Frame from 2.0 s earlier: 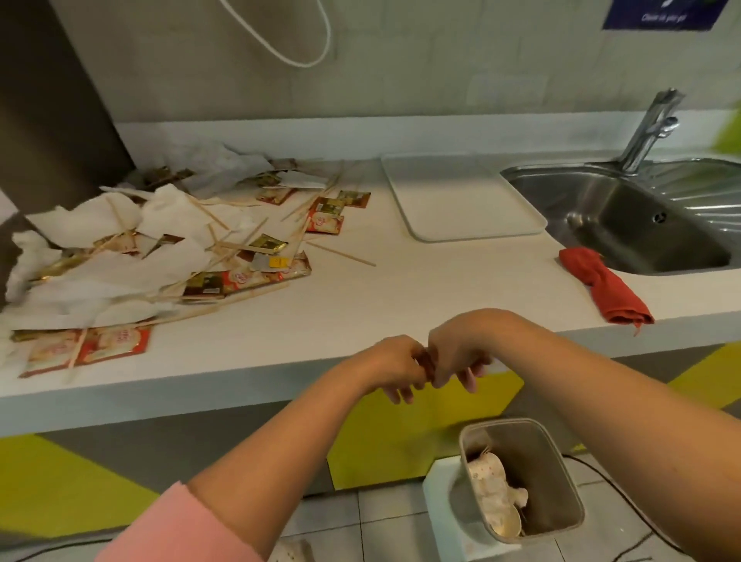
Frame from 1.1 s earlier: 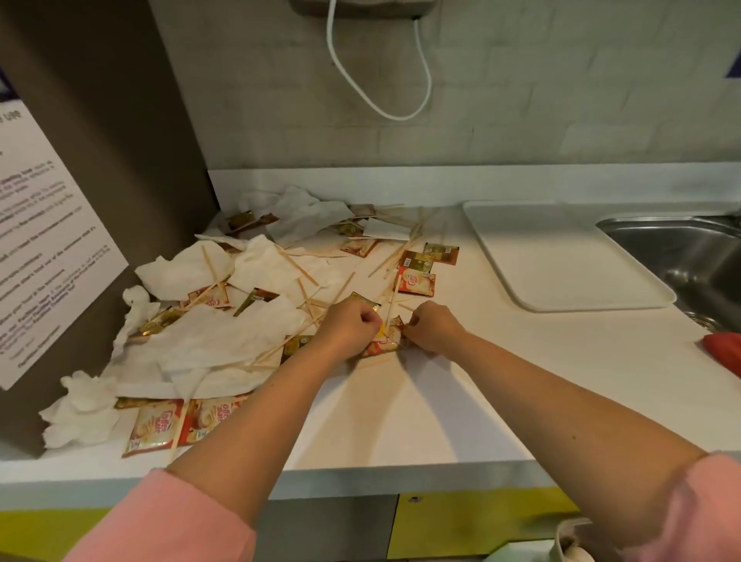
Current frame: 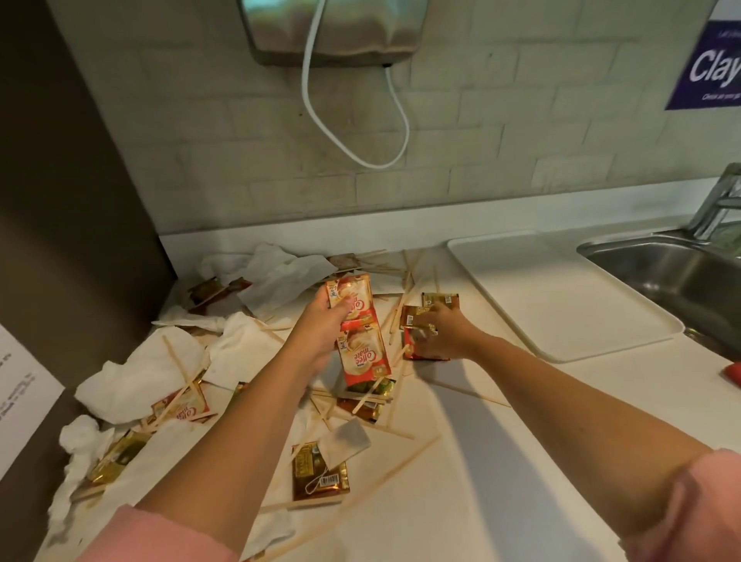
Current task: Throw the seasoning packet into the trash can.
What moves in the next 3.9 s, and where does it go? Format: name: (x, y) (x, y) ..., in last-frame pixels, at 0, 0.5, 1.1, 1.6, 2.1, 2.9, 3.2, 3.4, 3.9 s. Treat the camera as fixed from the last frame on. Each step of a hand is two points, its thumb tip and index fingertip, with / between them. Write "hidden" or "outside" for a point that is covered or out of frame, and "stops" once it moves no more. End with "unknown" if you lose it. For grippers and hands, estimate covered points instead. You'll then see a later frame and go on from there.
red Coffee-mate sachet strip: (358, 329) (357, 323) (369, 290) (365, 275) (337, 279) (328, 287) (325, 290) (332, 291) hidden
red Coffee-mate sachet strip: (419, 345) (428, 351) (429, 279) (405, 282) (383, 283) (376, 291) (371, 295) (375, 299) (387, 324)
gold and brown coffee sachets: (428, 308) (428, 308) (428, 308) (428, 308) (421, 317) (446, 314) (425, 292) (408, 278) (414, 312)
left hand: (352, 297)/(354, 285) (347, 305)/(348, 292) (366, 270)/(364, 256) (399, 282)/(384, 254) (373, 285)/(358, 261) (366, 292)/(349, 270) (362, 295)/(346, 274) (367, 296)/(354, 277) (376, 318)/(371, 299)
right hand: (414, 346)/(412, 327) (420, 346)/(422, 320) (428, 242)/(430, 243) (411, 244)/(405, 254) (415, 325)/(414, 310) (437, 317)/(442, 306) (415, 285)/(415, 285) (401, 268)/(401, 269) (411, 303)/(405, 305)

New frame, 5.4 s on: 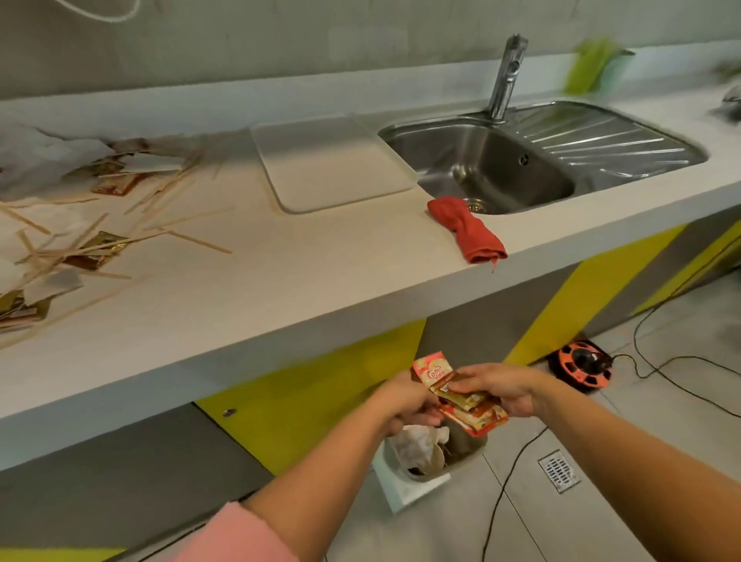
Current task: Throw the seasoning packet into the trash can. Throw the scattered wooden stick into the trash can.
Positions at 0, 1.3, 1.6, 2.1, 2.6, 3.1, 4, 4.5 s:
red Coffee-mate sachet strip: (456, 395) (400, 462) hidden hidden hidden hidden hidden hidden
bunch of wooden stir sticks: hidden (170, 187) (170, 187) (170, 187) (170, 187) (170, 187) (170, 187) (185, 169)
left hand: (436, 403)/(441, 386) (332, 375)/(335, 377) (222, 297)/(237, 296) (115, 245)/(126, 244) (120, 235)/(131, 235) (133, 219)/(131, 218) (128, 179)/(140, 168) (182, 177)/(172, 177)
right hand: (446, 391)/(440, 391) (339, 368)/(355, 365) (251, 291)/(260, 301) (190, 233)/(191, 239) (193, 229)/(202, 232) (182, 209)/(196, 218) (214, 179)/(210, 189) (209, 165)/(225, 175)

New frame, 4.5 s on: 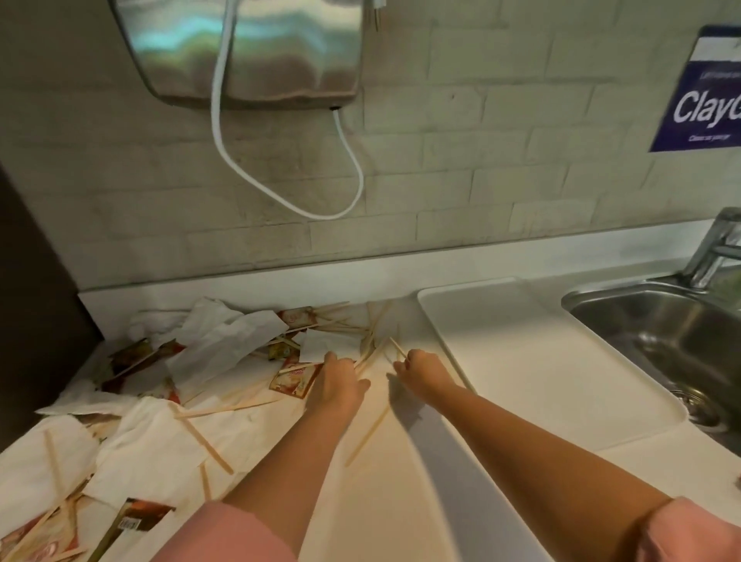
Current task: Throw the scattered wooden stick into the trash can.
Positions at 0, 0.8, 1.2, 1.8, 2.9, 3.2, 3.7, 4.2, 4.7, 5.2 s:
bunch of wooden stir sticks: (366, 362) (354, 372) (331, 376) (337, 363) (322, 344) (338, 360) (422, 411) outside outside outside
left hand: (367, 375)/(350, 368) (341, 384)/(341, 384) (334, 361)/(347, 365) (338, 346)/(349, 341) (326, 339)/(335, 325) (351, 366)/(366, 354) (437, 424)/(452, 437) outside outside outside
right hand: (397, 362)/(407, 368) (409, 367)/(410, 362) (412, 358)/(408, 363) (344, 354)/(334, 373) (351, 369)/(313, 376) (354, 371)/(329, 375) (419, 461)/(407, 466) outside outside outside

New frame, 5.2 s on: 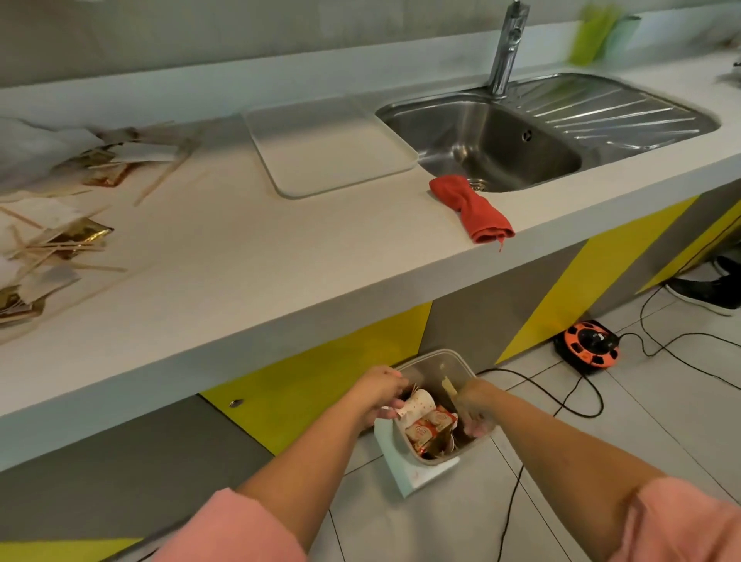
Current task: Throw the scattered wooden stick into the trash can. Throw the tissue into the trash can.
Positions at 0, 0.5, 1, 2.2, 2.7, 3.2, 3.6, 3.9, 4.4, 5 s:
bunch of wooden stir sticks: (456, 397) (421, 420) stops
left hand: (404, 382)/(407, 378) (387, 369)/(390, 372) (289, 295)/(294, 302) outside outside outside outside outside outside outside
right hand: (465, 411)/(462, 419) (411, 392)/(429, 392) (294, 324)/(327, 316) (26, 287)/(16, 282) outside outside outside outside outside outside

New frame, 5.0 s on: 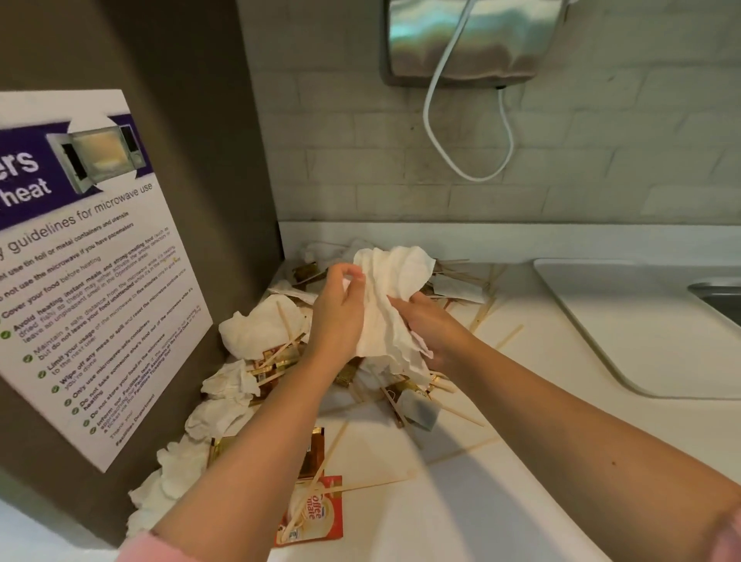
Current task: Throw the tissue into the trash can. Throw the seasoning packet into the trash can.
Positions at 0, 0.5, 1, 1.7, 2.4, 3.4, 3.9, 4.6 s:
white paper tissue: (406, 304) (551, 350) outside outside outside outside hidden hidden
white paper tissue: (373, 307) (516, 372) outside outside outside outside hidden hidden
gold and brown sachet strip: (274, 459) (274, 459) (274, 459) (274, 459) (274, 459) (274, 459) (274, 459) (286, 448)
left hand: (360, 271)/(363, 266) (499, 347)/(489, 303) outside/(711, 466) outside outside outside (306, 508)/(331, 501) (287, 505)/(289, 467)
right hand: (380, 295)/(378, 293) (490, 356)/(480, 338) outside outside outside outside (399, 489)/(390, 490) (337, 449)/(339, 453)

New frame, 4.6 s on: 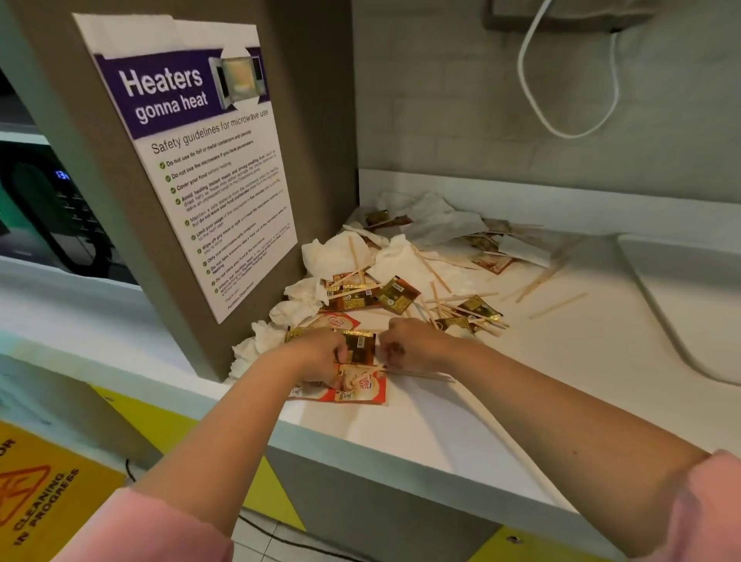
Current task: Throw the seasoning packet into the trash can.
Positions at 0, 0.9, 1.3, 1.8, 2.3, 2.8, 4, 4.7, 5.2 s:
gold and brown sachet strip: (345, 345) (347, 301) (335, 250) (339, 275) (358, 288) hidden hidden hidden hidden
red Coffee-mate sachet strip: (342, 386) (339, 377) (363, 325) (373, 255) (356, 250) (329, 246) (323, 259) (314, 258) (324, 259)
gold coffee sachet: (397, 294) (397, 294) (397, 294) (397, 294) (397, 294) (392, 297) (327, 252) (319, 253) (327, 254)
gold and brown sachet strip: (351, 291) (351, 291) (351, 291) (351, 291) (351, 291) (351, 291) (351, 291) (352, 290) (399, 256)
left hand: (341, 386)/(345, 361) (336, 305)/(337, 292) (320, 246)/(319, 243) (330, 251)/(334, 250) (336, 209)/(356, 233) (336, 239)/(324, 229) (329, 244)/(314, 234) (322, 244)/(314, 233) (329, 244)/(317, 237)
right hand: (386, 354)/(387, 359) (344, 384)/(342, 361) (359, 317)/(356, 314) (379, 242)/(373, 245) (379, 248)/(376, 247) (395, 300)/(373, 278) (354, 241)/(345, 246) (354, 290)/(354, 287) (381, 244)/(387, 257)

